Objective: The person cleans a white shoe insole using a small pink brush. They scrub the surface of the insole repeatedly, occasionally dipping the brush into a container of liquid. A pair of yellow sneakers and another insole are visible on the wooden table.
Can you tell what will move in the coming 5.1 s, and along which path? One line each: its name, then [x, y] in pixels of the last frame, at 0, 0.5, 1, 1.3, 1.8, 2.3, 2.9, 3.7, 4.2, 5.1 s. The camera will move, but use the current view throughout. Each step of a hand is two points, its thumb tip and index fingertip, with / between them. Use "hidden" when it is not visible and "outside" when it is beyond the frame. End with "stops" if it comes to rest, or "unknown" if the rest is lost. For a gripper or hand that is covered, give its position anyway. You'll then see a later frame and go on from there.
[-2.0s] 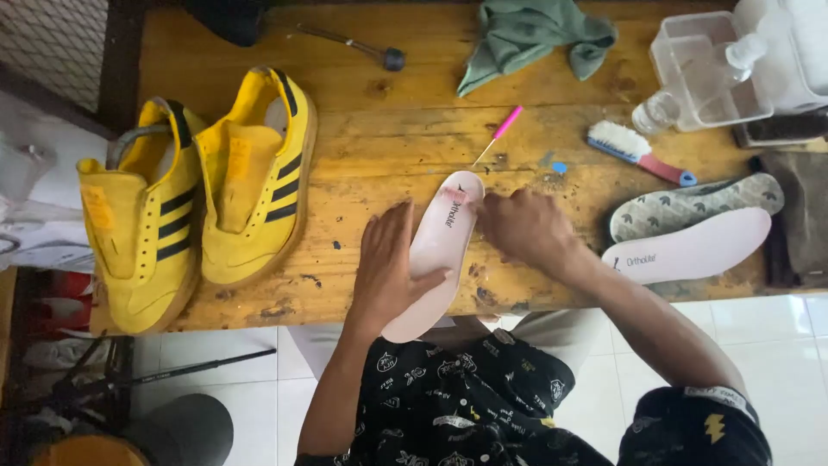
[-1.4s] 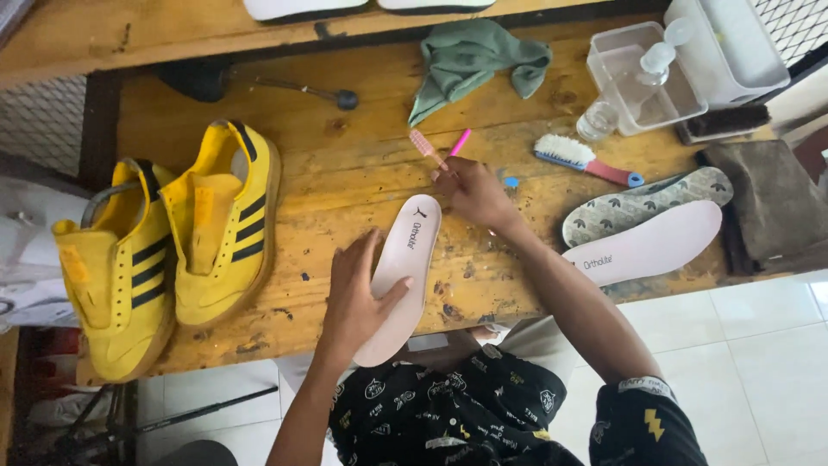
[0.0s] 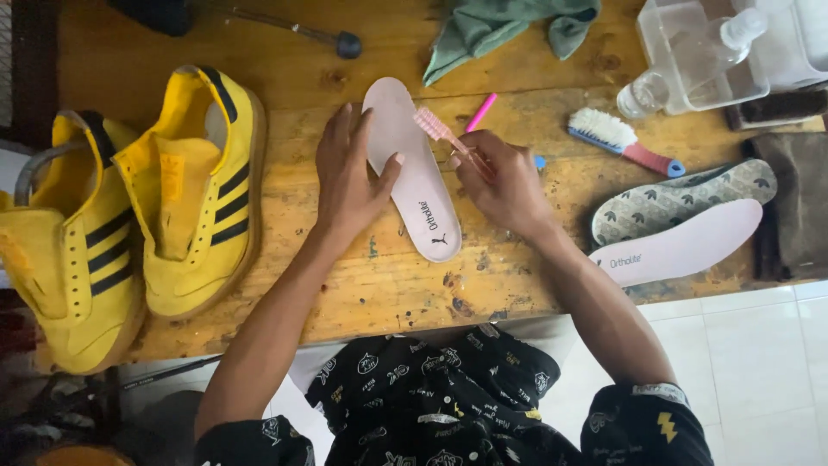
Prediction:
small pink toothbrush: [459, 146] [436, 182] [433, 183] [433, 188] [436, 192] [453, 177] [806, 241] [758, 79] [759, 109] [450, 235]
left hand: [398, 159]/[371, 112] [391, 163]/[384, 126] [392, 158]/[386, 126] [391, 157]/[386, 124] [392, 158]/[385, 126] [390, 160]/[385, 126] [391, 159]/[386, 127] [392, 158]/[388, 123] [391, 160]/[386, 124] [398, 166]/[391, 129]
right hand: [455, 166]/[452, 151] [448, 200]/[438, 182] [446, 195]/[436, 184] [440, 200]/[433, 189] [441, 195]/[432, 188] [460, 189]/[451, 176] outside/[773, 243] [775, 99]/[755, 71] [759, 133]/[756, 117] [462, 237]/[441, 228]

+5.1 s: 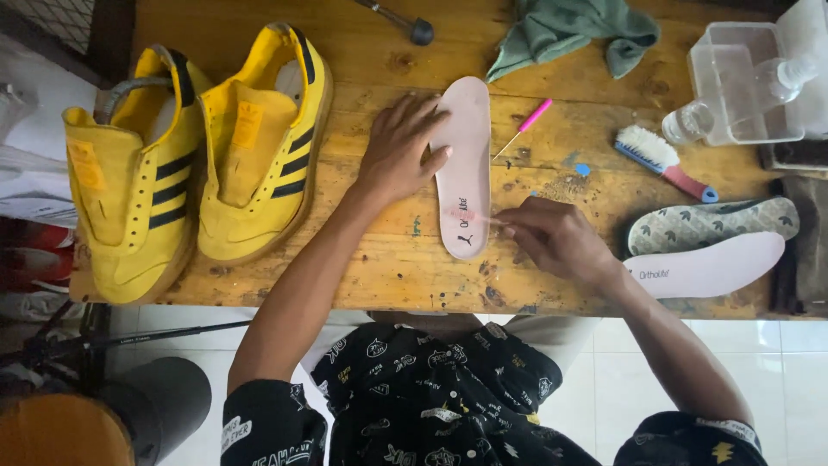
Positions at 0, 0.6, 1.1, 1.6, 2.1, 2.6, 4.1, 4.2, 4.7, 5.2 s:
small pink toothbrush: [497, 221] [493, 224] [497, 221] [490, 211] [480, 239] [504, 239] [493, 192] [493, 189] [486, 193] [483, 192]
right hand: [508, 226]/[489, 213] [510, 220]/[477, 218] [506, 224]/[499, 237] [517, 218]/[497, 209] [497, 241]/[469, 241] [519, 246]/[489, 248] [512, 191]/[482, 193] [513, 190]/[482, 193] [507, 204]/[487, 210] [496, 205]/[477, 195]

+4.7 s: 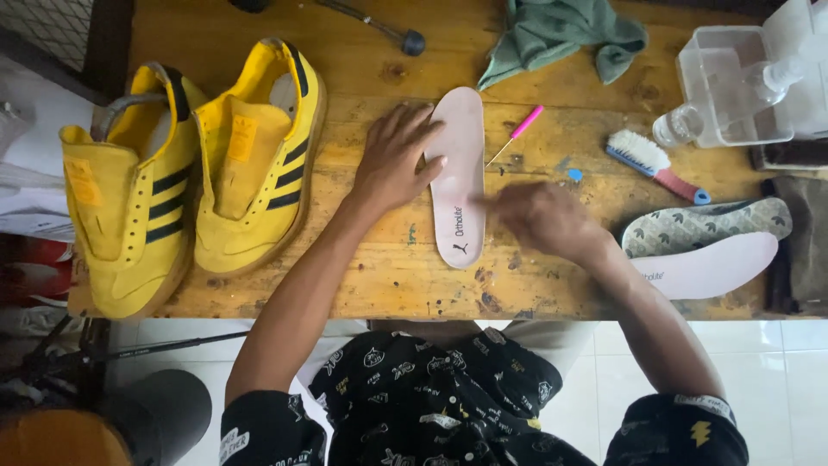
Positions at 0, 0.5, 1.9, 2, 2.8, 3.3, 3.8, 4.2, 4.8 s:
small pink toothbrush: [481, 201] [478, 200] [476, 203] [473, 223] [495, 211] [497, 195] [501, 183] [499, 188] [481, 192]
left hand: [442, 164]/[441, 126] [438, 164]/[441, 126] [441, 165]/[442, 129] [442, 164]/[441, 129] [440, 164]/[441, 128] [441, 165]/[442, 128] [441, 165]/[442, 128] [441, 163]/[441, 128] [430, 146]/[442, 127]
right hand: [502, 211]/[482, 218] [491, 213]/[471, 203] [496, 209]/[473, 213] [485, 222]/[455, 222] [515, 219]/[485, 225] [520, 210]/[502, 212] [518, 194]/[496, 189] [516, 201]/[483, 201] [502, 204]/[474, 189]

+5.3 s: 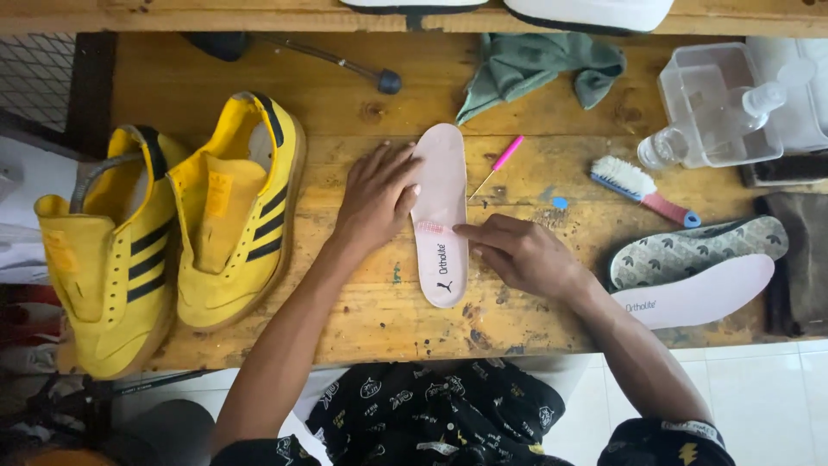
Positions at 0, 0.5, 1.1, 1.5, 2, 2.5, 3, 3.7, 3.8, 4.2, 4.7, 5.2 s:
small pink toothbrush: [462, 232] [462, 230] [461, 230] [461, 225] [462, 225] [459, 244] [475, 242] [490, 238] [491, 234] [492, 223] [486, 255] [678, 313]
right hand: [478, 244]/[453, 229] [479, 241]/[457, 230] [477, 241]/[456, 229] [477, 238]/[457, 224] [492, 238]/[465, 233] [490, 245]/[456, 249] [503, 247]/[470, 253] [530, 243]/[487, 238] [528, 243]/[487, 237] [514, 233]/[490, 221] [509, 255]/[475, 250] [682, 330]/[672, 299]

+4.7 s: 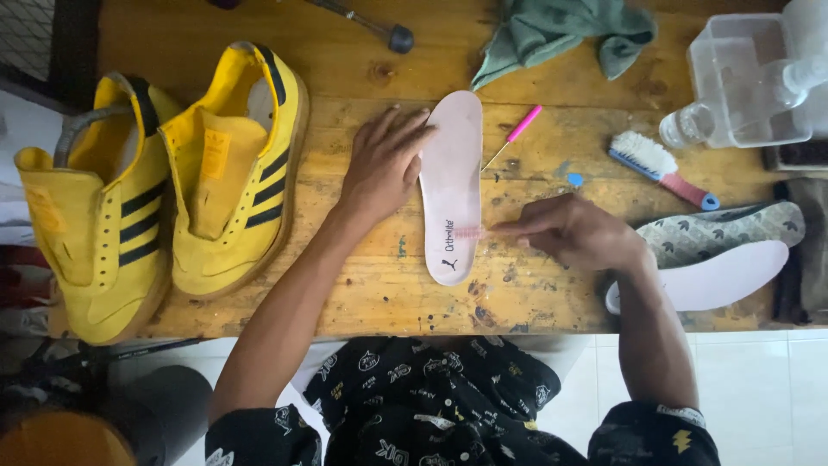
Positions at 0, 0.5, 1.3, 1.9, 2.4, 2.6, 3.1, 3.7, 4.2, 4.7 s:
small pink toothbrush: [497, 232] [695, 298] [768, 117] [782, 133] outside [785, 205] [484, 231] [498, 261] [497, 269] [497, 243]
right hand: [521, 233]/[485, 226] [698, 315]/[689, 284] [779, 144]/[773, 115] [784, 134]/[787, 138] [815, 170]/[825, 169] [775, 232]/[775, 228] [511, 243]/[490, 232] [533, 260]/[500, 263] [530, 267]/[500, 273] [535, 246]/[507, 245]

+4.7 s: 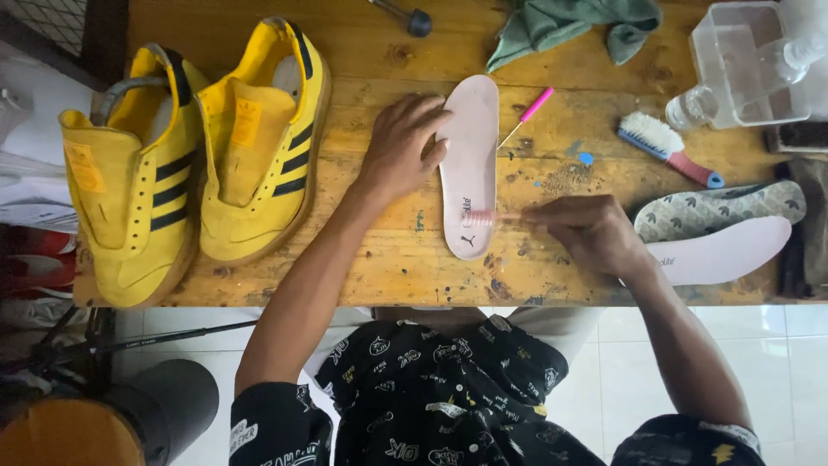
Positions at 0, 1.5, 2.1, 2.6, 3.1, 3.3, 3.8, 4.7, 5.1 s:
small pink toothbrush: [512, 217] [509, 229] [512, 215] [512, 202] [510, 197] [502, 216] [481, 246] [507, 218] [500, 232]
right hand: [549, 220]/[522, 218] [541, 232]/[511, 236] [544, 221]/[525, 233] [541, 216]/[524, 215] [535, 213]/[528, 221] [526, 228]/[523, 235] [509, 267]/[502, 264] [531, 241]/[517, 231] [538, 242]/[527, 223]

